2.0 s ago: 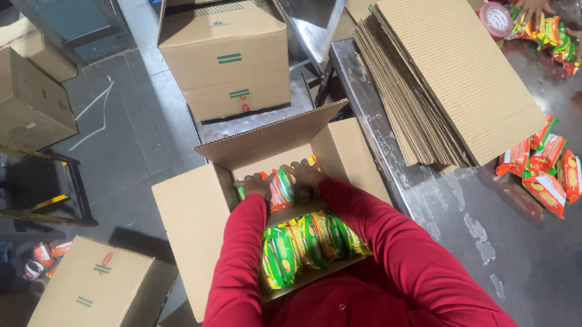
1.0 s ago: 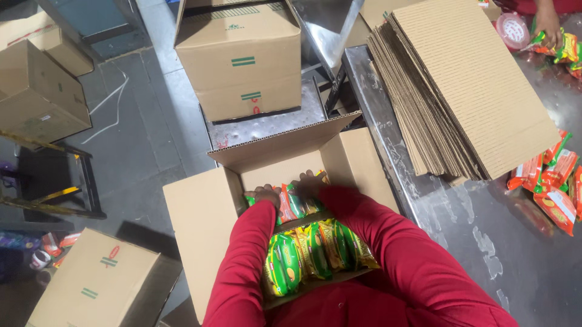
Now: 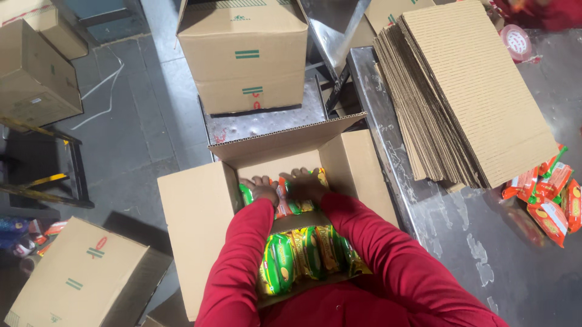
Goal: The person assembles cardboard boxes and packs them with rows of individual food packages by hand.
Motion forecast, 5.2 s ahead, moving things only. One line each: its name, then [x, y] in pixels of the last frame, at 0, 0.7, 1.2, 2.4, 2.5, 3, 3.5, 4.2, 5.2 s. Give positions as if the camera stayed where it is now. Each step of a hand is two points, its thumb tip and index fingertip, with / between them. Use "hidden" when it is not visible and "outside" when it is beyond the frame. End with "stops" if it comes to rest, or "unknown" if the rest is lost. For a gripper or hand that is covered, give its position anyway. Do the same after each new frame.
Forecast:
row of green, yellow and orange biscuit packs: [283, 195] [283, 197] [286, 198] [297, 212] stops
left hand: [274, 213]/[275, 180] [272, 215]/[281, 180] [283, 206]/[281, 174] [271, 211]/[268, 210] stops
right hand: [284, 199]/[280, 173] [284, 202]/[285, 183] [288, 199]/[287, 167] [324, 243]/[324, 215] stops

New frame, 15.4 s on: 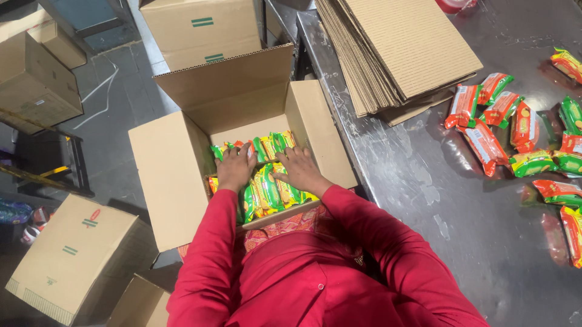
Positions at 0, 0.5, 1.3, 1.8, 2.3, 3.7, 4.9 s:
left hand: [255, 156]/[247, 145] [254, 158]/[248, 167] [254, 156]/[249, 163] [255, 171]/[243, 150] [252, 169]/[243, 151] stops
right hand: [274, 177]/[278, 156] [274, 177]/[277, 155] [275, 176]/[278, 155] [275, 176]/[279, 156] [297, 174]/[296, 150] [481, 145]/[501, 131] [522, 150]/[576, 137]

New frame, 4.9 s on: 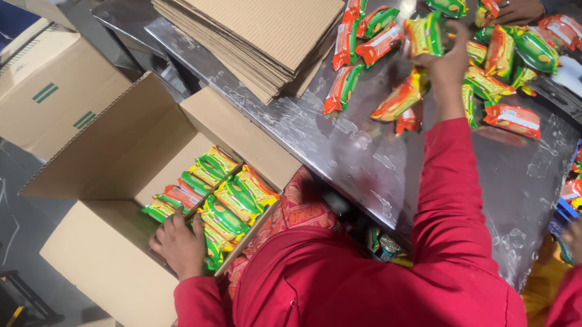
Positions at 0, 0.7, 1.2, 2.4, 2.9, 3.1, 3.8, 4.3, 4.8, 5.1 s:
green, yellow and orange biscuit pack: [398, 98] [342, 82] [306, 141] [240, 176] [281, 152] [321, 151] [343, 164] [287, 155] [311, 167] [310, 168]
green, yellow and orange biscuit pack: [424, 36] [393, 72] [384, 127] [294, 162] [330, 148] [369, 140] [393, 146] [407, 137] [374, 144] [390, 136]
green, yellow and orange biscuit pack: hidden hidden [378, 164] [343, 154] [471, 144] [469, 154] [551, 142] stops
left hand: [197, 216]/[180, 210] [234, 192]/[208, 169] [293, 154]/[292, 119] [233, 193]/[233, 163] [271, 166]/[274, 138] [310, 164]/[319, 137] [321, 181]/[330, 152] [293, 172]/[275, 145] [320, 184]/[303, 158] [318, 183]/[303, 158]
right hand: [415, 59]/[447, 24] [405, 109]/[417, 46] [404, 152]/[394, 107] [348, 162]/[343, 141] [454, 159]/[473, 130] [456, 171]/[479, 144] [371, 165]/[365, 145] [396, 138]/[407, 128] [375, 151]/[387, 132] [369, 159]/[362, 151]

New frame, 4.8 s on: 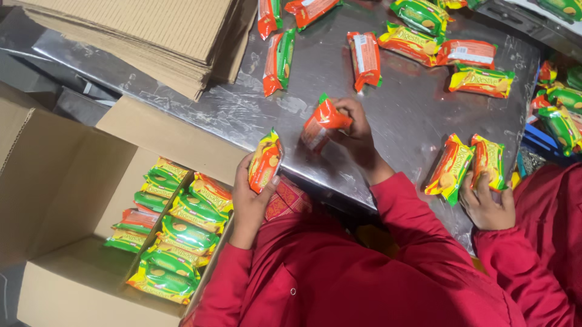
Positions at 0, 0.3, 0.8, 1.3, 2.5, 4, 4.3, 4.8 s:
green, yellow and orange biscuit pack: [265, 162] [264, 163] [280, 169] [290, 178] [268, 148] [269, 176] [274, 178] [270, 171]
green, yellow and orange biscuit pack: [323, 124] [336, 113] [332, 106] stops
left hand: [278, 177]/[255, 153] [276, 176]/[254, 154] [276, 182]/[269, 161] [291, 171]/[287, 159] [277, 174]/[277, 180] [281, 190]/[274, 158] [292, 191]/[274, 156] [269, 171]/[245, 143]
right hand: [325, 131]/[333, 108] [321, 140]/[311, 134] [305, 166]/[308, 168] [307, 181]/[310, 181] [291, 169]/[294, 167] [291, 185]/[288, 176] [290, 178]/[289, 175] [292, 183]/[285, 145]

